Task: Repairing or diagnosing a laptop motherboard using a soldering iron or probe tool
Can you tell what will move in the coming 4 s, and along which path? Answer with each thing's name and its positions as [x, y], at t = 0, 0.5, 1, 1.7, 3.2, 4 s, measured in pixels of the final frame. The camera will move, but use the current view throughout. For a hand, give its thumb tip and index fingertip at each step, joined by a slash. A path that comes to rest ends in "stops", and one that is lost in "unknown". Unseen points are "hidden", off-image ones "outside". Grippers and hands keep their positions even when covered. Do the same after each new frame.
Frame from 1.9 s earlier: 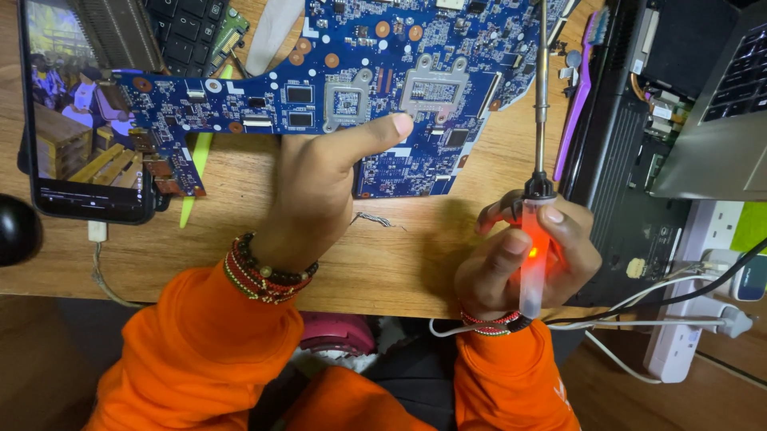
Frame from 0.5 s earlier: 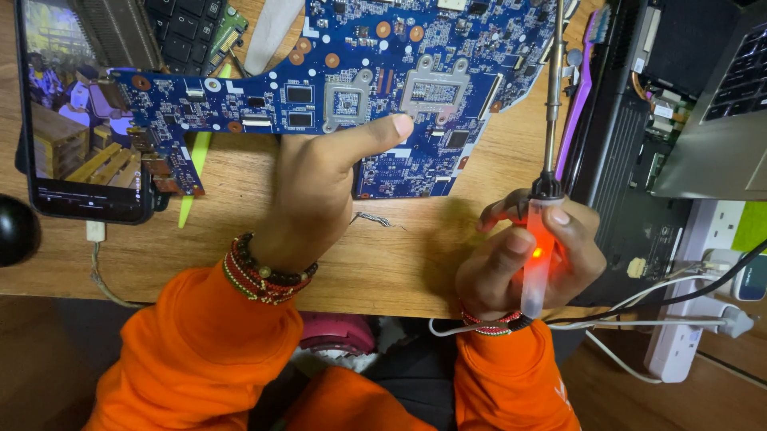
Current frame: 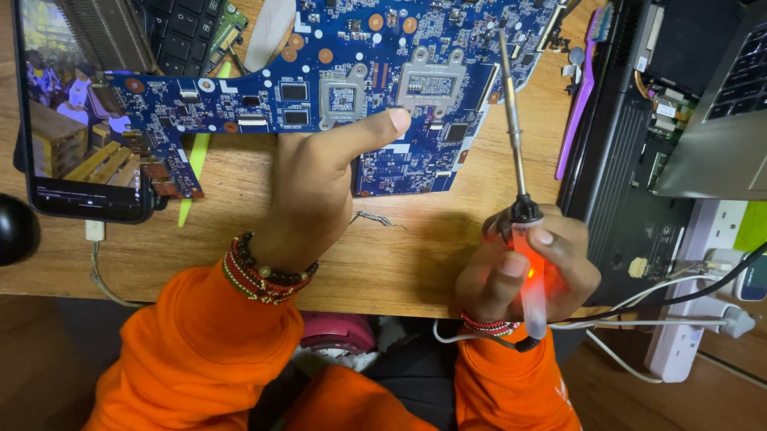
left hand: [402, 112]/[394, 75] [405, 114]/[394, 74] [405, 114]/[400, 81] [404, 112]/[402, 81] [402, 111]/[394, 69] [398, 130]/[402, 96]
right hand: [520, 261]/[542, 243] [519, 260]/[537, 243] [527, 260]/[549, 241] [534, 255]/[551, 231] stops

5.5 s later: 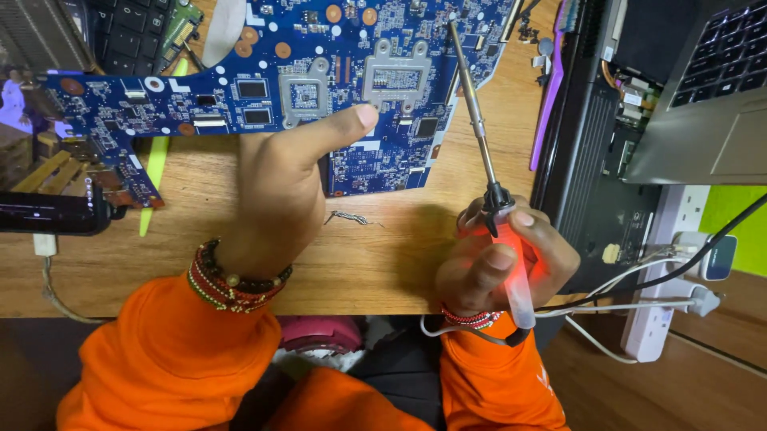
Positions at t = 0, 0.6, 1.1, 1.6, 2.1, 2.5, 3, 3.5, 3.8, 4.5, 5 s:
soldering iron with glowing translucent handle: [499, 202] [494, 199] [495, 198] [495, 199] [498, 198] [497, 198] [496, 198] [495, 199] [497, 199] [531, 191] [518, 206]
left hand: [371, 111]/[358, 75] [369, 108]/[353, 66] [369, 110]/[356, 72] [367, 105]/[352, 65] [367, 106]/[350, 65] [364, 105]/[346, 56] [367, 109]/[360, 84] [369, 121]/[366, 90] [367, 107]/[357, 74] [368, 109]/[355, 63] [367, 112]/[358, 69]
right hand: [506, 251]/[520, 223] [504, 249]/[521, 221] [506, 245]/[521, 217] [504, 248]/[518, 220] [509, 249]/[527, 221] [512, 252]/[525, 220] [511, 253]/[524, 221] [509, 252]/[525, 222] [509, 254]/[527, 223] [509, 239]/[540, 224] [529, 252]/[555, 230]

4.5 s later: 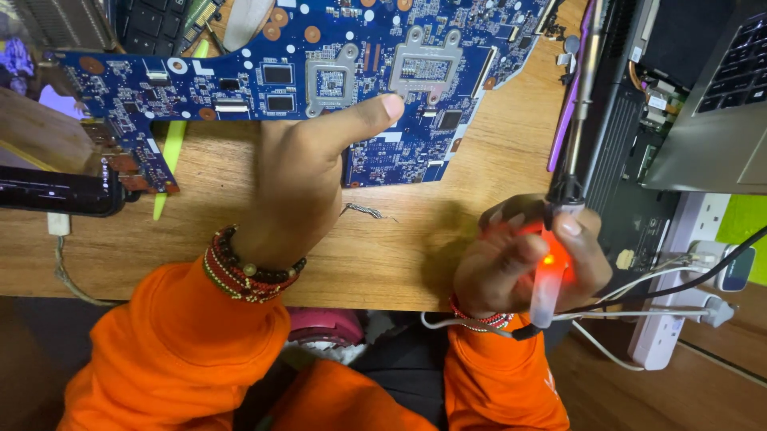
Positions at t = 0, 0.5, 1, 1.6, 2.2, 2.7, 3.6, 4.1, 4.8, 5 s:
soldering iron with glowing translucent handle: [566, 194] [548, 207] [552, 202] [549, 198] [549, 198] [548, 198] [547, 197] stops
left hand: [397, 99]/[385, 50] [397, 103]/[388, 56] [396, 103]/[386, 71] [395, 103]/[383, 62] [394, 105]/[383, 65] [396, 109]/[387, 79] [395, 107]/[385, 75] [395, 104]/[385, 67] [393, 100]/[379, 54] [392, 100]/[376, 55]
right hand: [540, 243]/[572, 228] [560, 257]/[584, 234] [560, 266]/[591, 238] [558, 264]/[591, 233] [560, 263]/[591, 233] [557, 263]/[589, 232] [556, 261]/[589, 232] [561, 262]/[589, 231] [557, 258]/[589, 227] [556, 257]/[587, 227]

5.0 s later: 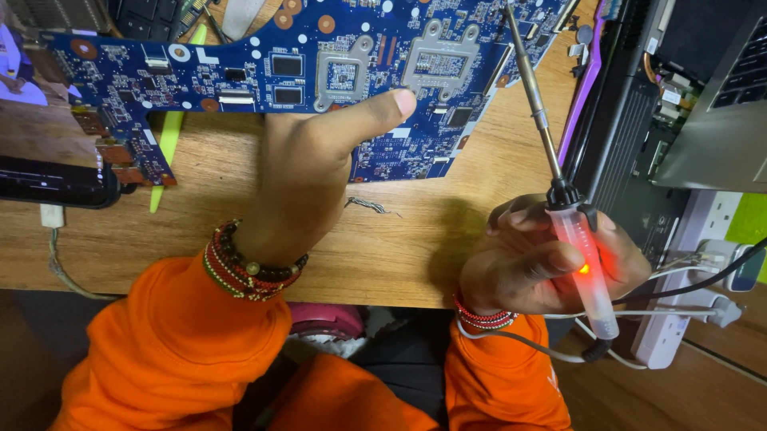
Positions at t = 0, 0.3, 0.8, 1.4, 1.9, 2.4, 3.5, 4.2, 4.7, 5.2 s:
blue laptop motherboard: [364, 49] [366, 49] [363, 49] outside outside [219, 9] [214, 17] [148, 23] hidden hidden
soldering iron with glowing translucent handle: [562, 198] [562, 198] [580, 206] [563, 143] [525, 144] [470, 205] [463, 204] [466, 218] [458, 230] [460, 230]
black tweezers: hidden hidden hidden hidden hidden hidden hidden hidden [228, 212] [202, 140]
left hand: [410, 94]/[394, 44] [410, 96]/[400, 58] [409, 105]/[404, 76] [306, 16]/outside outside outside [293, 12]/outside [233, 13]/outside unknown
right hand: [574, 264]/[603, 232] [574, 263]/[602, 234] [579, 273]/[612, 245] [546, 207]/[568, 188] [531, 244]/[505, 175] [450, 249]/[443, 219] [401, 251]/[403, 238] [417, 276]/[418, 269] [404, 290]/[410, 268] [225, 169]/[236, 164]

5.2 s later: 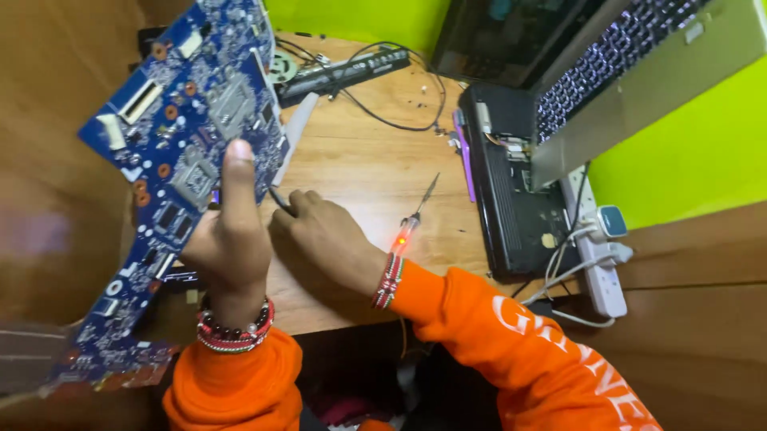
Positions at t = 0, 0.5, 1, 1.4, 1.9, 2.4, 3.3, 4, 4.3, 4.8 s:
blue laptop motherboard: [198, 153] [257, 157] [222, 174] [294, 158] [345, 158] [353, 174] stops
black tweezers: [284, 204] [306, 203] [328, 203] [435, 205] [504, 166] [501, 164] [461, 153] stops
left hand: [233, 144]/[185, 136] [287, 151]/[219, 128] [275, 162]/[269, 185] [332, 158]/[249, 139] [370, 163]/[347, 131] [373, 169]/[312, 124] [373, 175]/[339, 133] stops
right hand: [287, 234]/[292, 230] [295, 228]/[297, 223] [320, 216]/[318, 201] [433, 190]/[426, 185] [520, 155]/[520, 138] [479, 162]/[472, 140] [438, 159]/[445, 157] stops

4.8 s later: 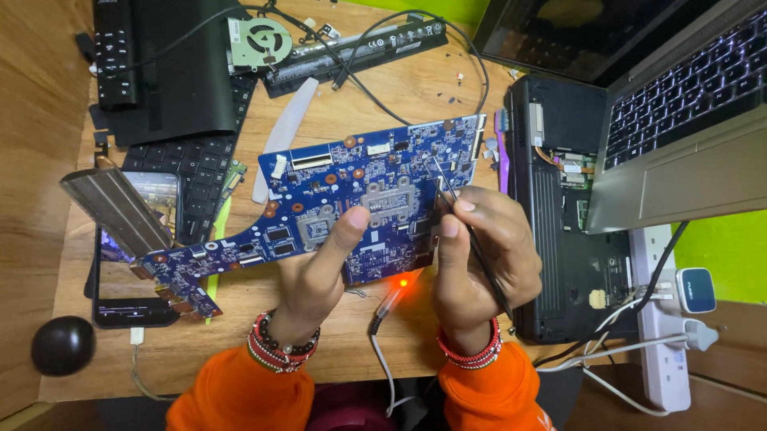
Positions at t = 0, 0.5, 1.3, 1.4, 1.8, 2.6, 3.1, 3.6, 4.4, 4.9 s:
left hand: [360, 213]/[320, 153] [361, 211]/[323, 153] [362, 213]/[325, 156] [363, 213]/[326, 157] [359, 211]/[324, 156] [361, 212]/[327, 159] [364, 212]/[331, 160] stops

